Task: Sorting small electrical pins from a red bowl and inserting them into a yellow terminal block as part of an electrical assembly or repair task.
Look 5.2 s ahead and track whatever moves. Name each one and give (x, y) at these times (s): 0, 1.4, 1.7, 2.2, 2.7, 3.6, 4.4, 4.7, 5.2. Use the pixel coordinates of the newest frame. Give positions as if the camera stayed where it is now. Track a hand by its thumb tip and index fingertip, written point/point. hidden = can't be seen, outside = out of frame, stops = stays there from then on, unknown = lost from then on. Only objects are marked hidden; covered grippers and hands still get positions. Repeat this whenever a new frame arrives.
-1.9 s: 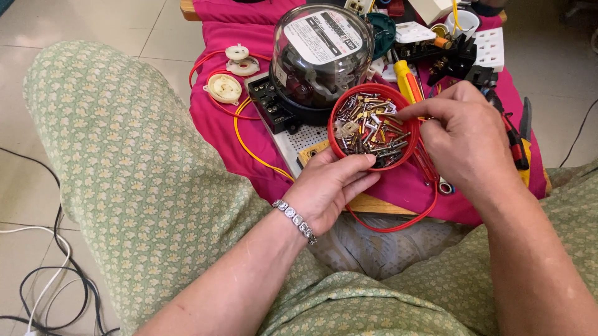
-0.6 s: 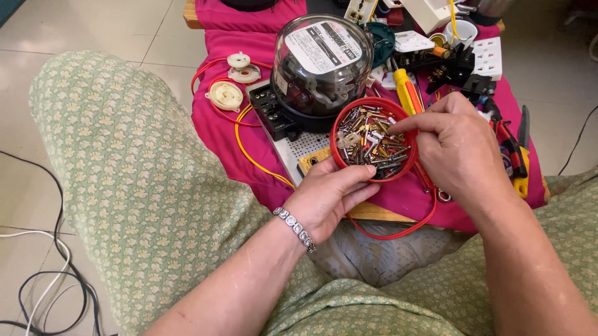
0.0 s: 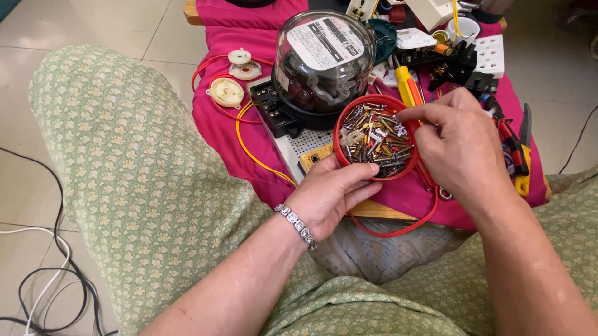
red bowl of screws and pins: (377, 137) (382, 148) (381, 148) (380, 146) (380, 145) (380, 145) (378, 147) (380, 148) (383, 149)
left hand: (370, 170)/(372, 156) (376, 177)/(375, 168) stops
right hand: (428, 127)/(405, 121) (409, 126)/(411, 136) (406, 124)/(405, 124) (399, 144)/(398, 135) (414, 111)/(406, 88) (404, 126)/(399, 120) (386, 151)/(384, 145) (403, 127)/(403, 115) (376, 154)/(374, 149)

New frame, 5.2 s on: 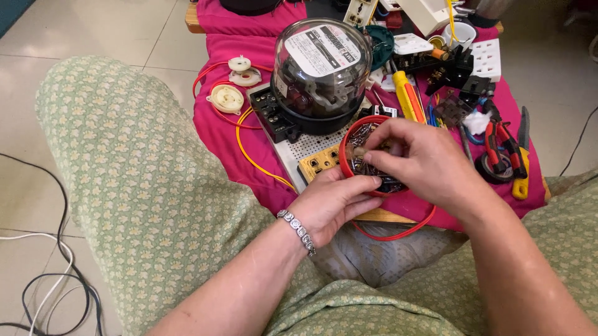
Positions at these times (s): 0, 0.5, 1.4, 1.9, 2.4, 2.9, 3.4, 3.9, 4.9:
right hand: (373, 161)/(371, 155) (398, 133)/(401, 121) (384, 149)/(385, 143) (398, 130)/(403, 129) (406, 144)/(389, 142) (401, 158)/(376, 160) (400, 156)/(370, 157) (404, 157)/(367, 155) (398, 161)/(384, 156)

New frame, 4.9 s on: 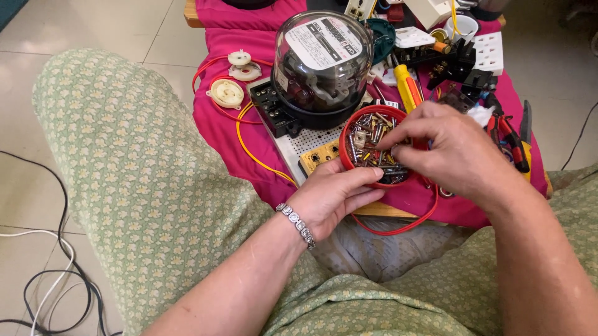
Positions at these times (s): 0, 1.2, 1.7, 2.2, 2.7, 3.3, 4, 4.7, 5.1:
red bowl of screws and pins: (381, 147) (409, 172) (410, 179) (402, 182) (396, 178) (395, 174) (396, 170) stops
left hand: (373, 175)/(372, 166) (393, 196)/(400, 189) (392, 196)/(396, 187) (388, 203)/(390, 189) (382, 198)/(384, 185) (383, 198)/(384, 183) stops
right hand: (400, 155)/(386, 149) (431, 131)/(432, 129) (429, 154)/(425, 162) (449, 164)/(442, 158) (428, 169)/(416, 161) (408, 179)/(385, 163) (413, 168)/(400, 159) (413, 167)/(391, 157) (408, 167)/(390, 155)

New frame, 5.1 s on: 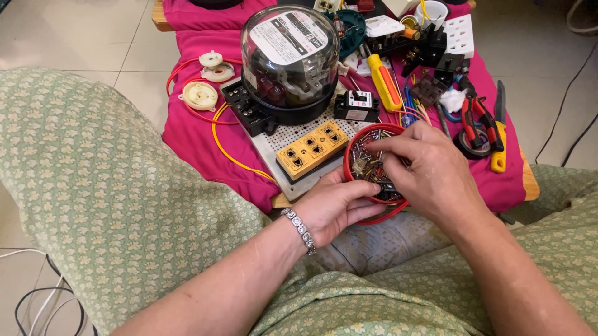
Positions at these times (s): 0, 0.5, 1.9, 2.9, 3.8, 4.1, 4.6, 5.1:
right hand: (389, 158)/(371, 147) (396, 157)/(376, 150) (406, 156)/(382, 140) (420, 152)/(391, 143) (436, 144)/(406, 141) (437, 148)/(405, 145) (441, 148)/(409, 141) (450, 149)/(417, 147)

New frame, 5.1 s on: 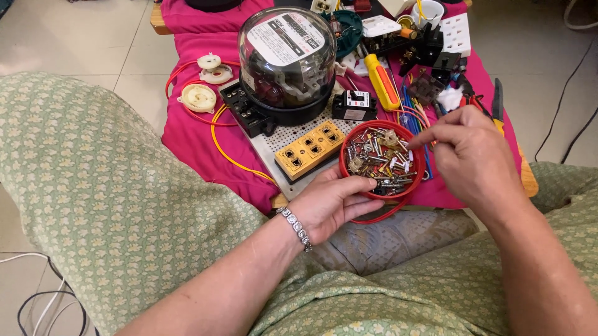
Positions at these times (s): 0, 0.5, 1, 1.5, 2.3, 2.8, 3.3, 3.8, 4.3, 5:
red bowl of screws and pins: (382, 160) (381, 158) (379, 155) (377, 153) (374, 148) (376, 148) (376, 148) (378, 151) stops
left hand: (368, 185)/(371, 170) (368, 183)/(370, 169) (367, 181)/(368, 167) (366, 179)/(368, 164) (364, 172)/(366, 160) (365, 174)/(366, 161) (365, 174)/(367, 159) (369, 179)/(370, 164) stops
right hand: (448, 148)/(415, 146) (450, 147)/(417, 149) (436, 153)/(408, 166) (428, 153)/(397, 155) (430, 160)/(398, 168) (426, 157)/(403, 155) (419, 160)/(390, 160) (429, 156)/(403, 158) (425, 152)/(399, 151) (425, 151)/(399, 150)

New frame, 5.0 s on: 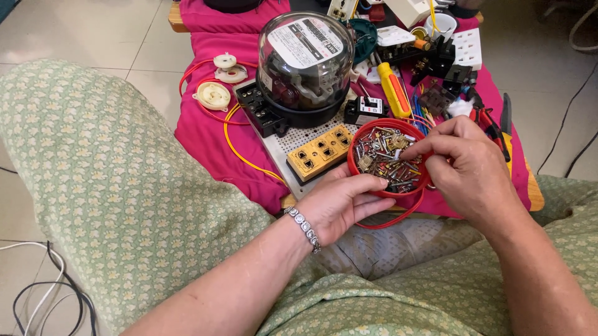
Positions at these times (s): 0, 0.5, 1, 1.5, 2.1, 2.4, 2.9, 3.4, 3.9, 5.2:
right hand: (434, 160)/(408, 158) (434, 164)/(407, 168) (431, 167)/(401, 168) (427, 166)/(400, 164) (437, 164)/(410, 161) (441, 162)/(420, 163) (444, 165)/(412, 164) (447, 145)/(443, 133) (427, 160)/(415, 137) (428, 166)/(410, 136)

